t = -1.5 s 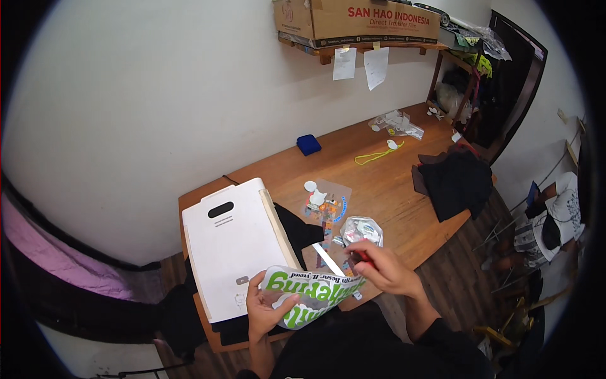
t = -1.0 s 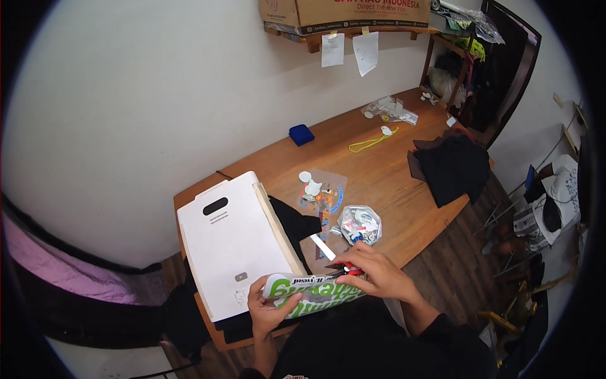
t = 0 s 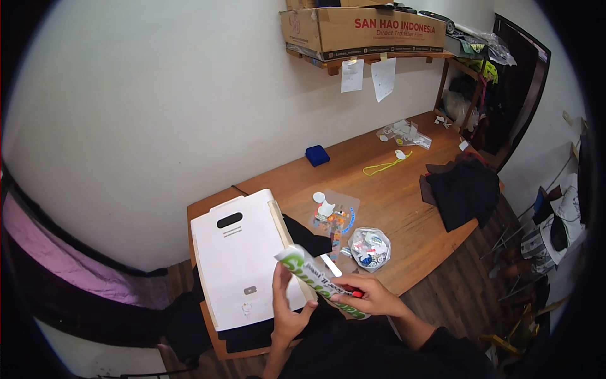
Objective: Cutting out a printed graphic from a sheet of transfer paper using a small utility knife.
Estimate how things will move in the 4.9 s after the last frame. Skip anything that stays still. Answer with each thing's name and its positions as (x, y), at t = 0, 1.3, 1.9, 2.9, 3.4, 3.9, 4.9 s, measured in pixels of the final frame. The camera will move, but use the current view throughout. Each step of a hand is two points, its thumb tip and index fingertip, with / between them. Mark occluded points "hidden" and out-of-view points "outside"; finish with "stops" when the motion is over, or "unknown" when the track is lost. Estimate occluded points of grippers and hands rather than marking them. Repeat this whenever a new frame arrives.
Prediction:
transfer film sheet with green lettering: (320, 283) (331, 304) (318, 298) (302, 278) (289, 281) (280, 288) (275, 292)
red thread snips with black blades: (351, 292) (371, 279) (369, 266) (367, 278) (344, 282) (346, 294) (345, 298)
left hand: (316, 299)/(277, 266) (309, 291)/(313, 276) (323, 307)/(317, 291) (310, 309)/(299, 282) (306, 307)/(299, 289) (302, 312)/(291, 292) (301, 316)/(285, 292)
right hand: (333, 298)/(328, 281) (349, 285)/(345, 274) (351, 273)/(345, 272) (349, 278)/(345, 265) (342, 288)/(335, 274) (332, 301)/(333, 280) (330, 305)/(330, 284)

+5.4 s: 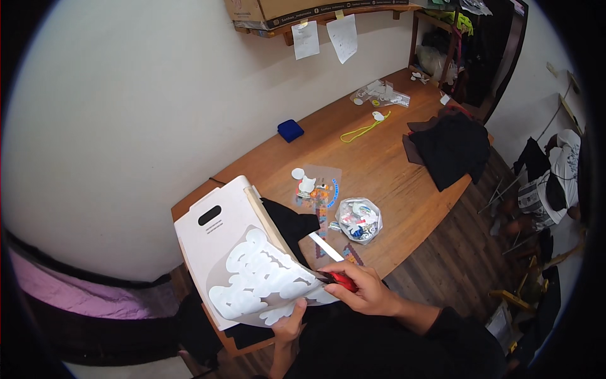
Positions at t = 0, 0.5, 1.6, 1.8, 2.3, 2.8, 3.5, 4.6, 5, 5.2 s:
transfer film sheet with green lettering: (268, 281) (268, 282) (268, 282) (268, 281) (266, 279) (264, 275) (268, 281) (280, 260) stops
red thread snips with black blades: (338, 280) (338, 280) (340, 279) (340, 279) (338, 280) (339, 281) (346, 272) (347, 263) stops
left hand: (299, 300)/(284, 281) (298, 300)/(285, 282) (301, 300)/(291, 283) (299, 299)/(289, 283) (297, 301)/(286, 282) (297, 297)/(293, 283) (304, 297)/(303, 287) (311, 294)/(290, 274) (309, 292)/(288, 272) (308, 292)/(282, 270)
right hand: (324, 290)/(321, 268) (323, 290)/(321, 269) (324, 287)/(321, 268) (323, 288)/(321, 268) (323, 290)/(320, 270) (325, 291)/(321, 270) (332, 282)/(328, 261) (333, 268)/(331, 254) stops

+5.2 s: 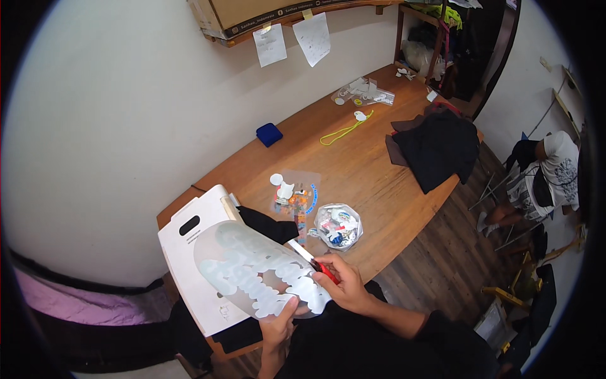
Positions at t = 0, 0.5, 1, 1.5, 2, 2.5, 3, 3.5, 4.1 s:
transfer film sheet with green lettering: (259, 272) (262, 262) (263, 265) (262, 265) (261, 267) (267, 263) (296, 248) (314, 247) (327, 292)
red thread snips with black blades: (326, 272) (329, 269) (330, 270) (330, 271) (328, 270) (328, 263) (358, 216) (357, 218) (347, 258)
left hand: (289, 299)/(264, 278) (289, 298)/(271, 278) (291, 299)/(270, 276) (293, 301)/(275, 278) (293, 299)/(272, 276) (295, 299)/(265, 273) (311, 286)/(293, 263) (303, 287)/(284, 260) (295, 259)/(288, 253)
right hand: (311, 274)/(313, 260) (314, 272)/(315, 258) (314, 277)/(315, 261) (315, 278)/(315, 263) (316, 276)/(314, 263) (322, 270)/(317, 257) (334, 224)/(335, 212) (333, 224)/(337, 221) (329, 273)/(326, 265)

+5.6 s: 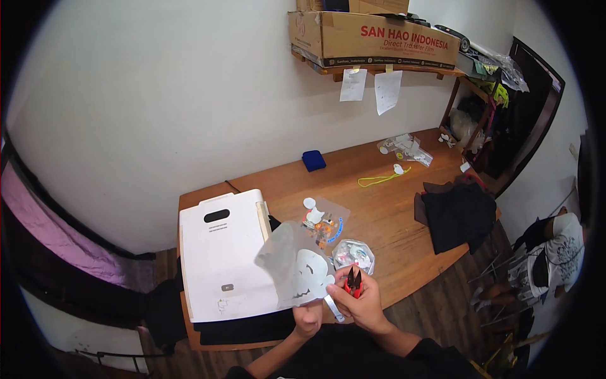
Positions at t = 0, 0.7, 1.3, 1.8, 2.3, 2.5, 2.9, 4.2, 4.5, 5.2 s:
transfer film sheet with green lettering: (294, 268) (268, 283) (267, 290) (270, 287) (272, 286) (274, 287) (272, 286) (282, 286) (288, 285) (292, 288)
red thread snips with black blades: (354, 283) (330, 303) (324, 297) (322, 295) (325, 294) (326, 295) (330, 297) (339, 291) (342, 288) (348, 287)
left hand: (305, 315)/(299, 273) (303, 291)/(284, 278) (296, 294)/(284, 286) (296, 295)/(290, 290) (300, 293)/(297, 291) (300, 294)/(298, 293) (304, 296)/(294, 286) (313, 294)/(297, 283) (317, 293)/(300, 282) (321, 296)/(304, 287)
right hand: (327, 290)/(332, 280) (327, 299)/(321, 286) (311, 305)/(317, 288) (310, 303)/(316, 285) (314, 301)/(320, 285) (318, 302)/(321, 289) (324, 303)/(324, 289) (334, 296)/(331, 283) (338, 293)/(335, 282) (343, 296)/(337, 285)

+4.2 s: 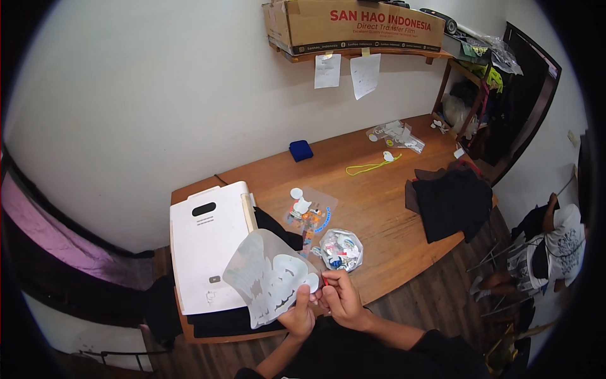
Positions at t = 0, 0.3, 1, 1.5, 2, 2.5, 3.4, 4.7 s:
transfer film sheet with green lettering: (269, 277) (274, 276) (279, 279) (276, 280) (270, 274) (304, 268) (302, 293) (310, 286)
red thread snips with black blades: (326, 281) (330, 278) (336, 277) (332, 279) (328, 280) (340, 269) (342, 266) (354, 262)
left hand: (300, 285)/(283, 273) (304, 284)/(286, 273) (308, 286)/(291, 278) (306, 287)/(289, 278) (297, 285)/(280, 274) (304, 285)/(306, 278) (302, 281)/(296, 256) (292, 280)/(286, 265)
right hand: (321, 286)/(317, 274) (326, 284)/(322, 272) (331, 287)/(325, 275) (328, 285)/(323, 272) (328, 279)/(321, 271) (326, 273)/(320, 259) (317, 278)/(317, 261) (332, 274)/(332, 260)

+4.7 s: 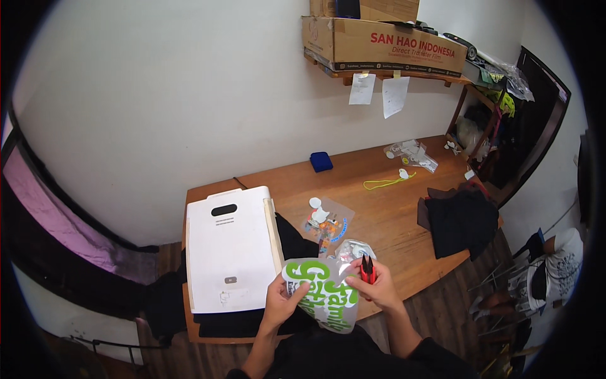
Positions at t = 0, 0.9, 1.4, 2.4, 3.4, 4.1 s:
transfer film sheet with green lettering: (323, 292) (311, 305) (308, 305) (302, 295) (303, 303) (302, 303)
red thread snips with black blades: (367, 271) (361, 282) (353, 291) (350, 293) (346, 292) (346, 291)
left hand: (305, 286)/(300, 270) (307, 313)/(296, 281) (305, 314)/(295, 283) (299, 306)/(266, 265) (301, 316)/(266, 269) (300, 314)/(269, 268)
right hand: (346, 281)/(346, 268) (357, 287)/(351, 271) (350, 296)/(343, 283) (349, 295)/(341, 285) (335, 299)/(336, 279) (335, 296)/(335, 278)

